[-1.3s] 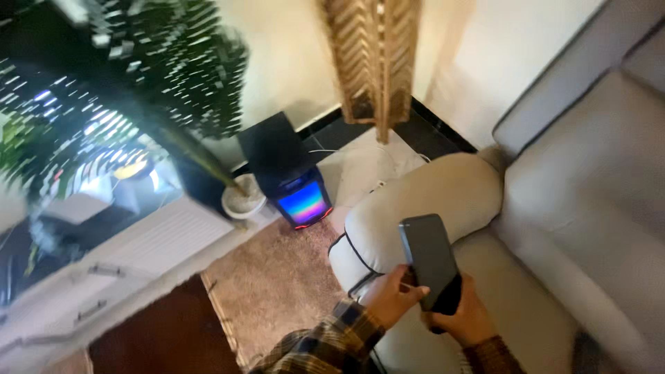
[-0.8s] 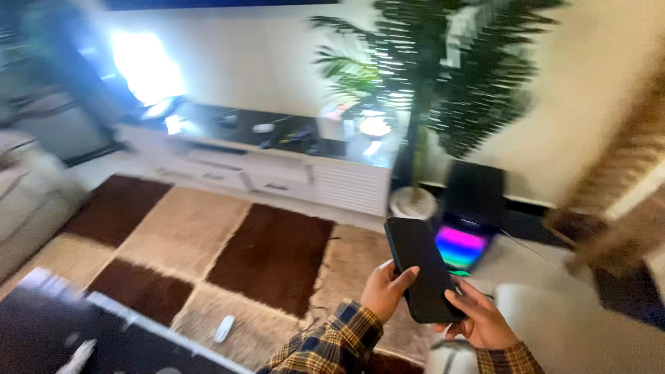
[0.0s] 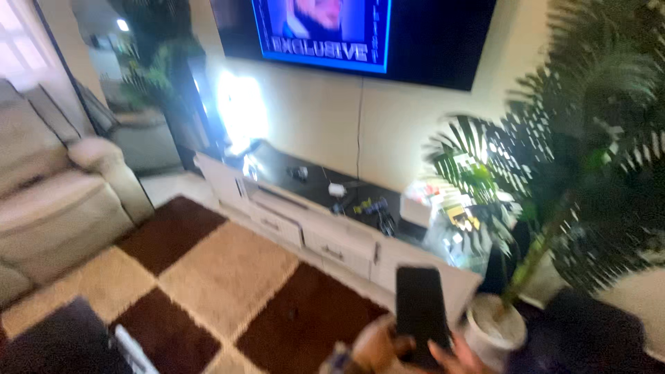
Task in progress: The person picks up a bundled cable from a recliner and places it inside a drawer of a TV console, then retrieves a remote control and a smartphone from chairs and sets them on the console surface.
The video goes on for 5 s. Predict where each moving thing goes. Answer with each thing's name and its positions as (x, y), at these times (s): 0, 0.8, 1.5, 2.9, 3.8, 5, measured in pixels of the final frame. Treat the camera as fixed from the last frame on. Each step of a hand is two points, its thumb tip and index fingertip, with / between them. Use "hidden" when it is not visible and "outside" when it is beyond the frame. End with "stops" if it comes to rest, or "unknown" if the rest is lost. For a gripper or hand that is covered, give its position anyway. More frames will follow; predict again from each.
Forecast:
black smartphone: (422, 314) (411, 226) (439, 207) (439, 224) (456, 239) (458, 231)
white and red serviette pack: (419, 203) (419, 203) (419, 203) (428, 198) (427, 203) (429, 191)
left hand: (410, 343)/(408, 326) (366, 248)/(362, 252) (378, 205)/(379, 207) (416, 207)/(414, 195) (414, 212)/(410, 202) (415, 206)/(413, 196)
right hand: (429, 330)/(430, 318) (416, 233)/(415, 235) (437, 213)/(440, 217) (450, 233)/(444, 231) (463, 245)/(458, 248) (438, 246)/(444, 241)

